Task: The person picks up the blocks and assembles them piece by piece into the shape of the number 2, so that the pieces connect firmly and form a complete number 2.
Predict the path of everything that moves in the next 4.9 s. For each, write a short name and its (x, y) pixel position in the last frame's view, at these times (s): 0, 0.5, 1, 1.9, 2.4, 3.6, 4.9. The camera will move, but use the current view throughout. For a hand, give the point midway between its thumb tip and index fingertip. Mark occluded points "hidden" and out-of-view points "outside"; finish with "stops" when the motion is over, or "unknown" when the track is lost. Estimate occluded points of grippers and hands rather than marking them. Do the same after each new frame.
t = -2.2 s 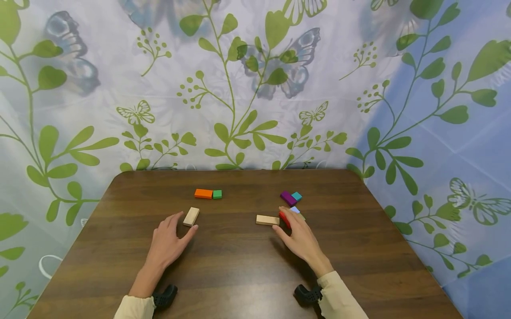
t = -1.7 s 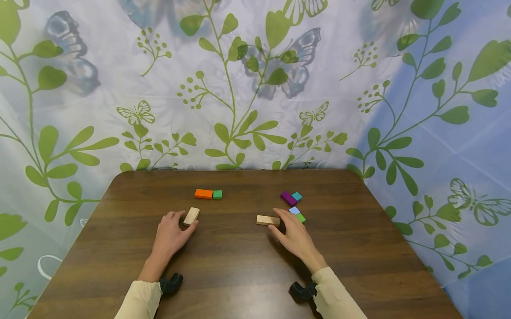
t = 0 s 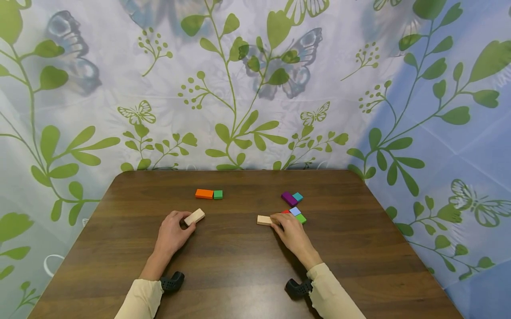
wide plain wooden block: (195, 217) (204, 223) (214, 236) (229, 259) (230, 263) (230, 264) hidden
long plain wooden block: (268, 221) (269, 221) (268, 221) (268, 220) (268, 221) (268, 222) (264, 234)
left hand: (195, 220) (204, 226) (215, 240) (230, 263) stops
right hand: (274, 223) (274, 224) (274, 224) (274, 223) (274, 223) (274, 224) (271, 236)

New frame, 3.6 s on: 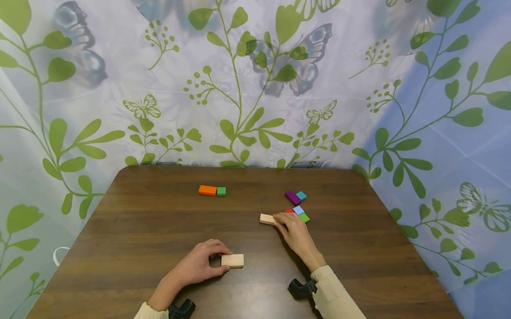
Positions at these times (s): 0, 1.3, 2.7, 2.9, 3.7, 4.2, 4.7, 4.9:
long plain wooden block: (271, 220) (267, 232) (258, 260) stops
right hand: (277, 222) (274, 234) (263, 261) (263, 261) (262, 260) (266, 265) unknown

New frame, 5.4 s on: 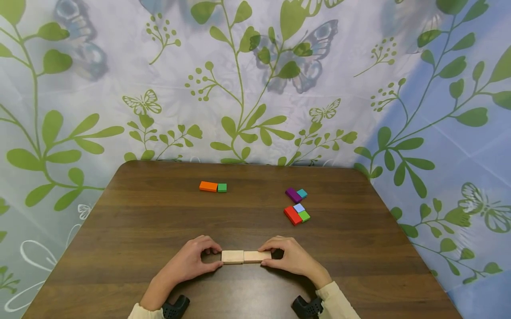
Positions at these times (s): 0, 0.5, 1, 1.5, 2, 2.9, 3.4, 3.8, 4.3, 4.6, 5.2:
red block: (293, 215) (293, 215) (293, 215) (293, 215) (292, 215) (291, 216) (291, 217) (288, 217) (278, 218) (271, 219) (258, 227)
right hand: (263, 259) (266, 251) (279, 232) (292, 219) (296, 217) (294, 219) (293, 221) (291, 220) (281, 220) (275, 222) (262, 227)

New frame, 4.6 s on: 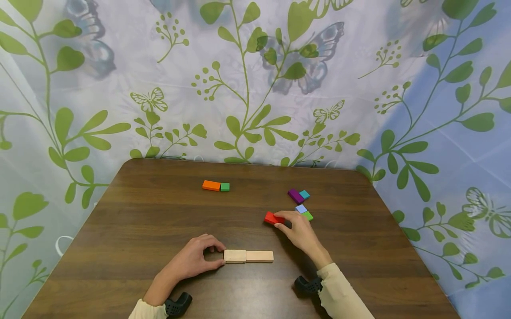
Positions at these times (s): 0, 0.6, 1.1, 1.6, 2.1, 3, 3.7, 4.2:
red block: (275, 219) (262, 226) (253, 232) (246, 236) (242, 239) stops
right hand: (278, 221) (265, 226) (256, 232) (249, 236) (245, 238) (243, 241) (244, 238) (256, 224)

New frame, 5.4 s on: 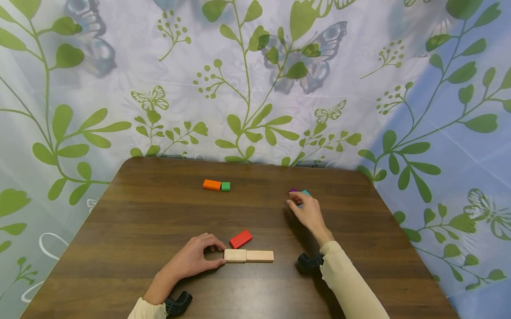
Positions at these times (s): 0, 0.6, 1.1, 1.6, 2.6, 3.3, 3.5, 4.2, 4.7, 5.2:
purple block: (295, 192) (296, 194) (296, 195) (296, 195) (297, 196) (295, 195) (294, 195) (284, 202) (276, 208) (271, 214)
right hand: (292, 198) (300, 196) (301, 196) (302, 197) (303, 197) (301, 196) (299, 196) (290, 202) (283, 209) (277, 215)

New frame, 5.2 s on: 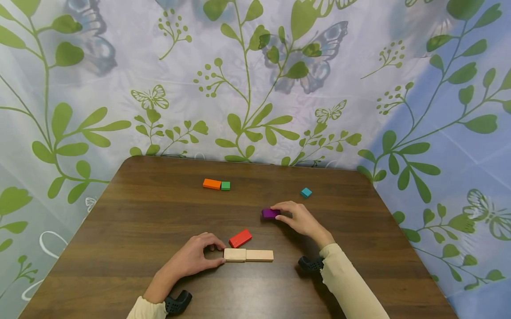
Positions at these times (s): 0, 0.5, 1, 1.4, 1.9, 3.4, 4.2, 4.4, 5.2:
purple block: (271, 214) (265, 219) (261, 224) (258, 227) stops
right hand: (277, 214) (272, 220) (267, 224) (265, 227) (263, 228) (263, 226) (274, 219) (278, 216) (296, 205)

